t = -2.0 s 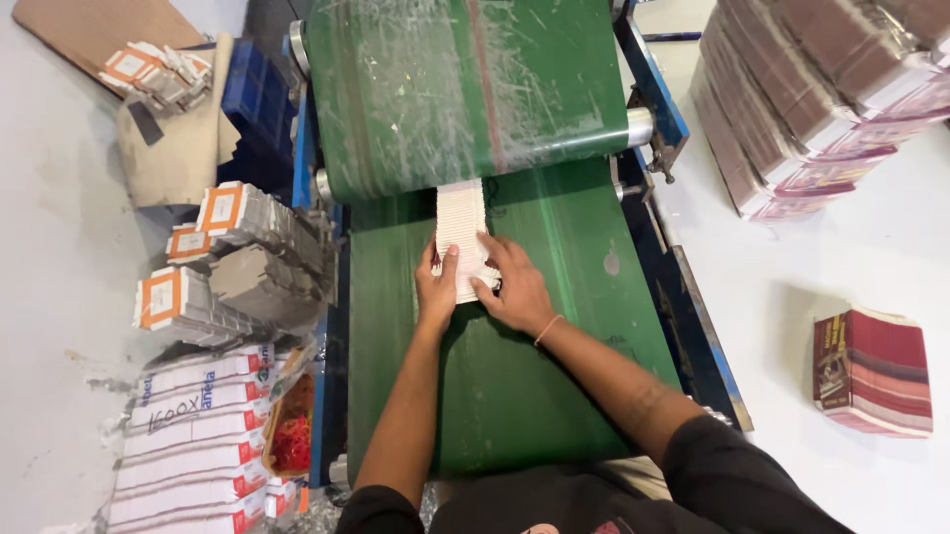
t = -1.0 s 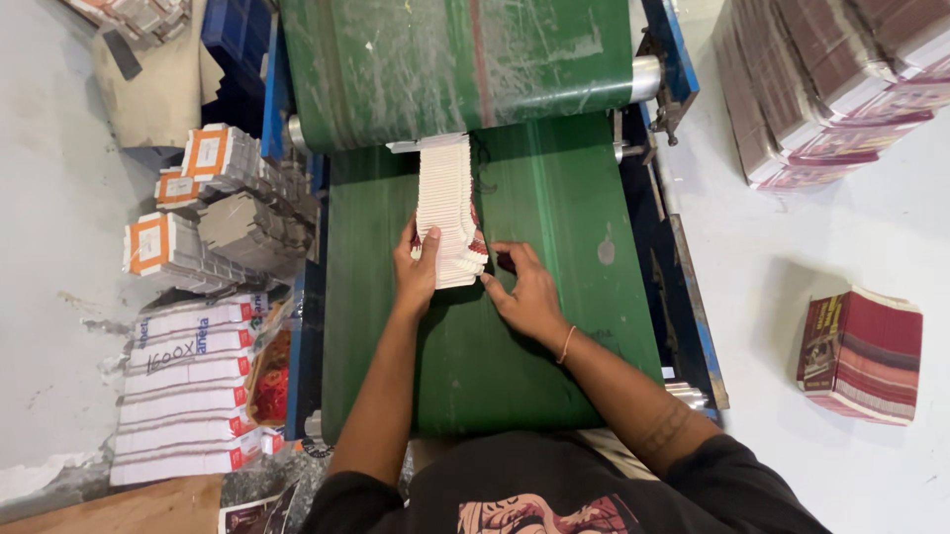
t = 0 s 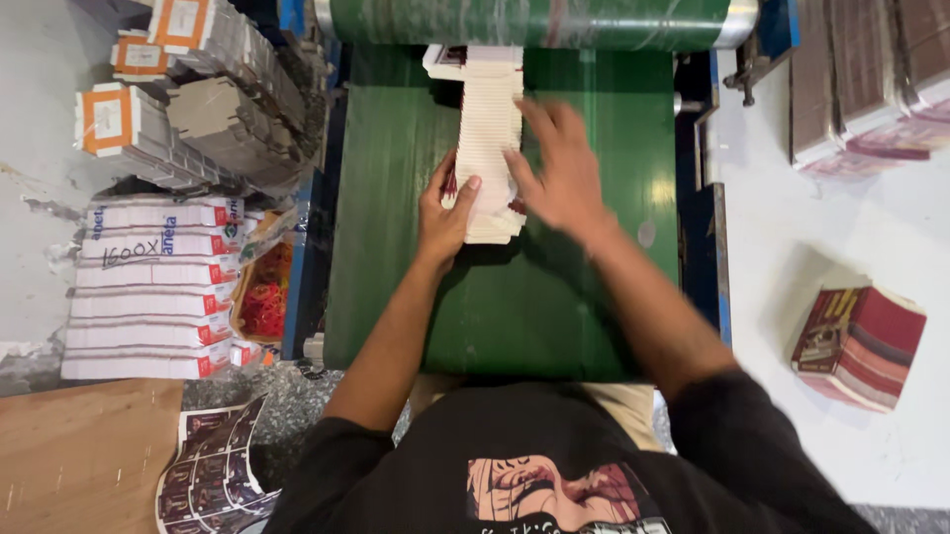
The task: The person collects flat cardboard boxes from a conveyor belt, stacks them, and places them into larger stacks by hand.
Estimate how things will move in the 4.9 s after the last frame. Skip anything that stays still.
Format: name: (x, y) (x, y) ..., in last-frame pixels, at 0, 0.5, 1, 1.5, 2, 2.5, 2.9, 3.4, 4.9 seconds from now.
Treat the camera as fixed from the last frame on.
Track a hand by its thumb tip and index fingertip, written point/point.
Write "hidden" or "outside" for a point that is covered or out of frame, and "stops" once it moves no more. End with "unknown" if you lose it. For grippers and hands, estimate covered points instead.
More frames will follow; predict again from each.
stack of flat maroon and white cartons: (490, 156) (494, 211) (623, 108) (607, 109) (574, 223) (582, 244) (597, 246) (601, 254) (572, 308)
left hand: (477, 180)/(459, 153) (474, 247)/(463, 200) (574, 186)/(582, 71) (602, 163)/(587, 75) (296, 267)/(298, 262) (246, 288)/(249, 289) (229, 300)/(233, 305) (225, 280)/(226, 287) (524, 311)/(554, 265)
right hand: (514, 158)/(525, 112) (506, 208)/(521, 151) (600, 181)/(643, 82) (578, 149)/(635, 66) (589, 233)/(594, 221) (593, 261)/(626, 236) (608, 269)/(644, 234) (608, 277)/(643, 236) (562, 360)/(561, 272)

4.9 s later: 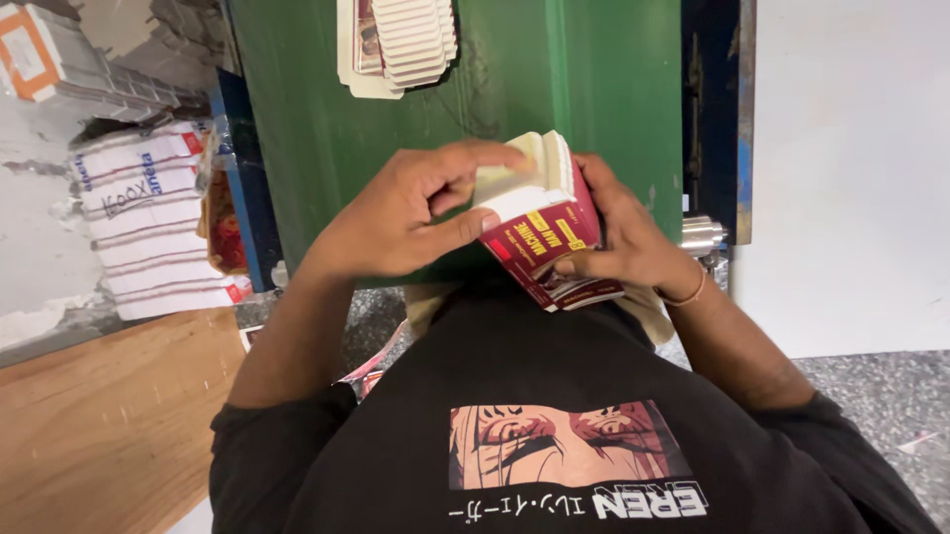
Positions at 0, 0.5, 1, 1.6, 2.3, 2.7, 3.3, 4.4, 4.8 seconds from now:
stack of flat maroon and white cartons: (546, 223) (537, 226) (578, 147) (885, 185) (851, 214) (851, 214) (851, 214) hidden hidden
stack of flat maroon and white cartons: (396, 44) (396, 44) (396, 44) (396, 44) (433, 86) (441, 80) (441, 98) outside (435, 57)
left hand: (492, 224)/(524, 158) (488, 214)/(516, 173) (540, 259)/(532, 237) (308, 131)/(293, 110) (363, 101)/(383, 107) (397, 102)/(403, 104) (417, 125)/(426, 106) (424, 15)/outside (439, 109)/(422, 60)
right hand: (555, 267)/(549, 155) (552, 257)/(548, 166) (611, 143)/(590, 134) (877, 177)/(918, 173) (464, 77)/(467, 102) (479, 80)/(453, 85) (474, 114)/(473, 123) outside (458, 66)/outside

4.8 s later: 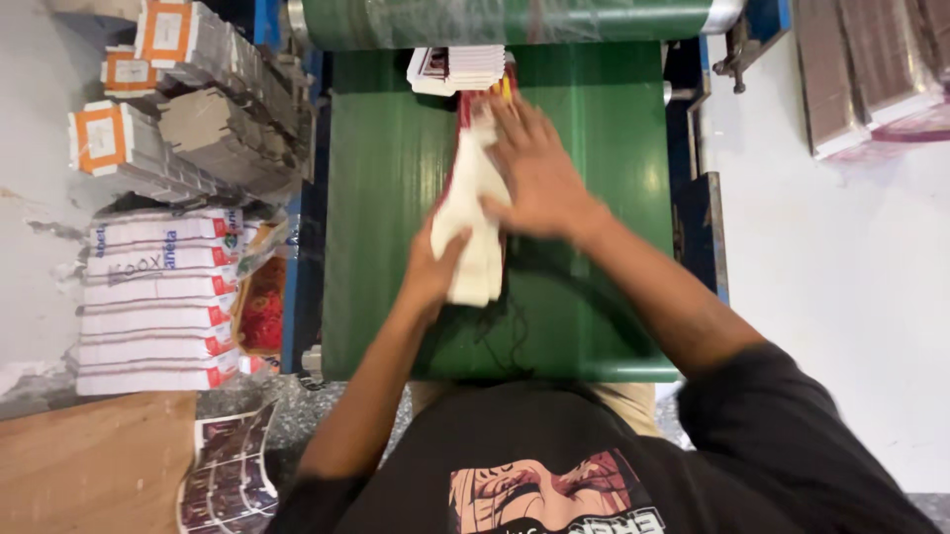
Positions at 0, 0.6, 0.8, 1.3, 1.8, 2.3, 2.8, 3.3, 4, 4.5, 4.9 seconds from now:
stack of flat maroon and white cartons: (477, 200) (596, 100) (573, 113) (573, 219) (574, 265) (572, 303) (563, 328) (576, 351) (606, 303) (842, 296) (885, 358)
thin rubber band: hidden hidden hidden hidden hidden (247, 309) (352, 303) (493, 295) hidden hidden hidden
left hand: (471, 235)/(460, 199) (569, 187)/(561, 77) (552, 174)/(550, 82) (338, 270)/(339, 263) (275, 325)/(277, 324) (246, 310)/(251, 309) (516, 319)/(523, 315) (460, 285)/(479, 274) (570, 413)/(574, 387) (464, 332)/(468, 320) (400, 199)/(384, 180)
right hand: (488, 206)/(497, 151) (562, 183)/(593, 88) (547, 161)/(592, 79) (589, 224)/(624, 164) (604, 276)/(637, 232) (615, 299)/(627, 245) (600, 347)/(560, 319) (600, 383)/(571, 307) (620, 305)/(594, 303) (873, 282)/(871, 271) (786, 256)/(817, 235)

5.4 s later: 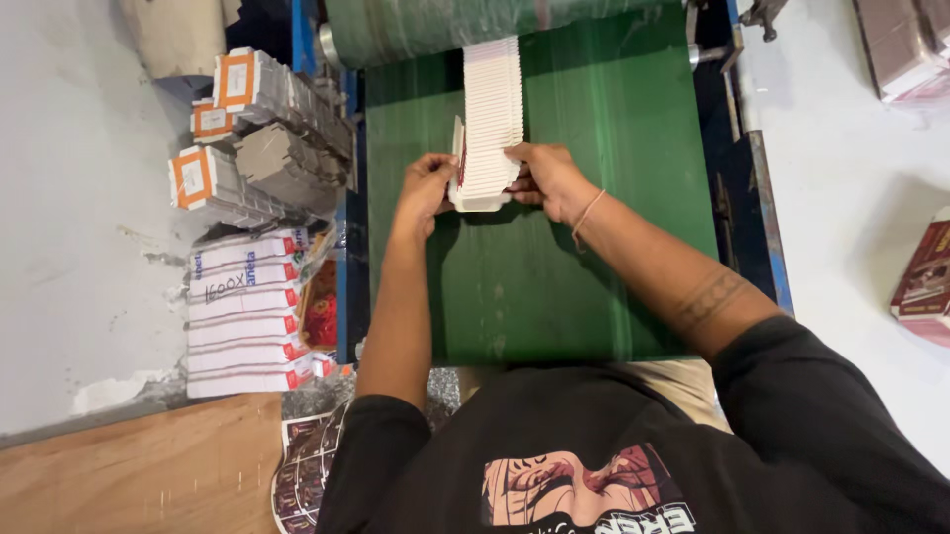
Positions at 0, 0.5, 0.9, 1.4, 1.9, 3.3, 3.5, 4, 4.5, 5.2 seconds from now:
stack of flat maroon and white cartons: (488, 131) (482, 133) (489, 119) (483, 106) (481, 101) (470, 129) (461, 118) (466, 122) (616, 134) (622, 83)
left hand: (454, 159)/(456, 162) (470, 176)/(471, 169) (460, 150)/(454, 139) (477, 120)/(465, 98) (471, 111)/(459, 90) (474, 151)/(449, 120) (464, 139)/(444, 111) (473, 139)/(447, 106) (580, 224)/(580, 141) (624, 70)/(569, 27)
right hand: (510, 145)/(508, 162) (513, 158)/(497, 165) (505, 167)/(537, 118) (489, 141)/(504, 78) (510, 176)/(523, 120) (513, 146)/(517, 109) (467, 75)/(473, 21) (482, 93)/(484, 47) (613, 178)/(654, 89) (621, 101)/(629, 65)

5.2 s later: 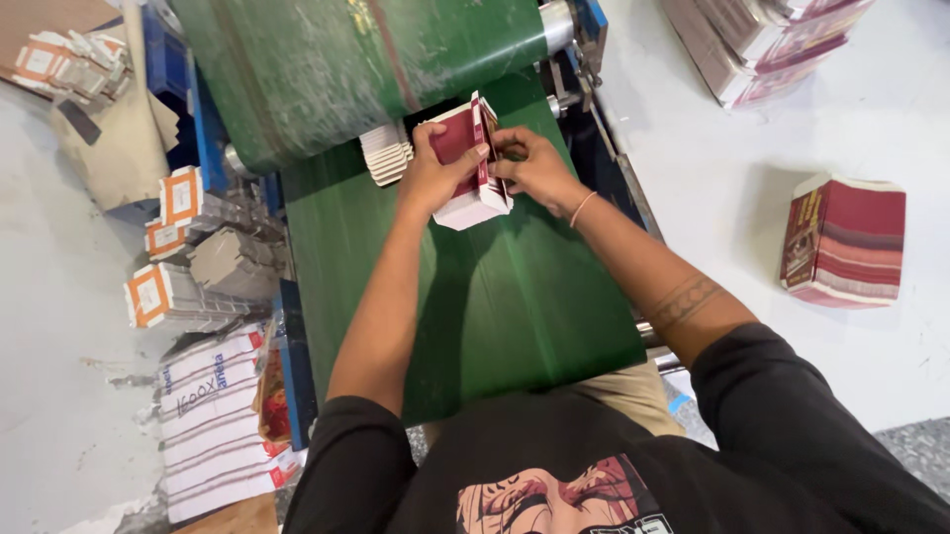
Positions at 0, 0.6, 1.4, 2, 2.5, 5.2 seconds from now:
stack of flat maroon and white cartons: (468, 163) (462, 145) (511, 242) (515, 266) (568, 264) hidden
left hand: (483, 150)/(436, 127) (492, 137)/(447, 123) (246, 396)/(249, 389) (254, 444)/(252, 437) (220, 426)/(218, 427) (437, 379)/(437, 366)
right hand: (490, 173)/(493, 144) (467, 223)/(495, 149) (522, 270)/(538, 207) (521, 295)/(532, 256) (581, 285)/(579, 278) (648, 229)/(661, 223)

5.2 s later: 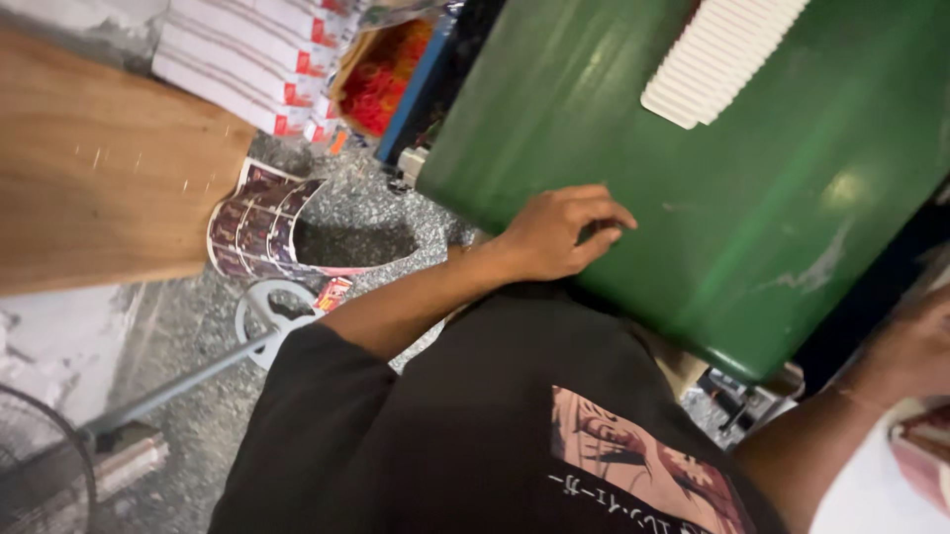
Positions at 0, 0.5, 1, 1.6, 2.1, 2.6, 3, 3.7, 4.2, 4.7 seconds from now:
left hand: (620, 237)/(633, 226) (369, 83)/(367, 84) (367, 72)/(368, 72) (427, 61)/(420, 61) (428, 76)/(421, 75) (400, 85)/(387, 89) unknown
right hand: (930, 290)/(942, 295) (711, 249)/(731, 232) (722, 245)/(741, 237) (683, 333)/(679, 322) (483, 225)/(480, 209) (283, 67)/(288, 42) (313, 20)/outside outside outside outside

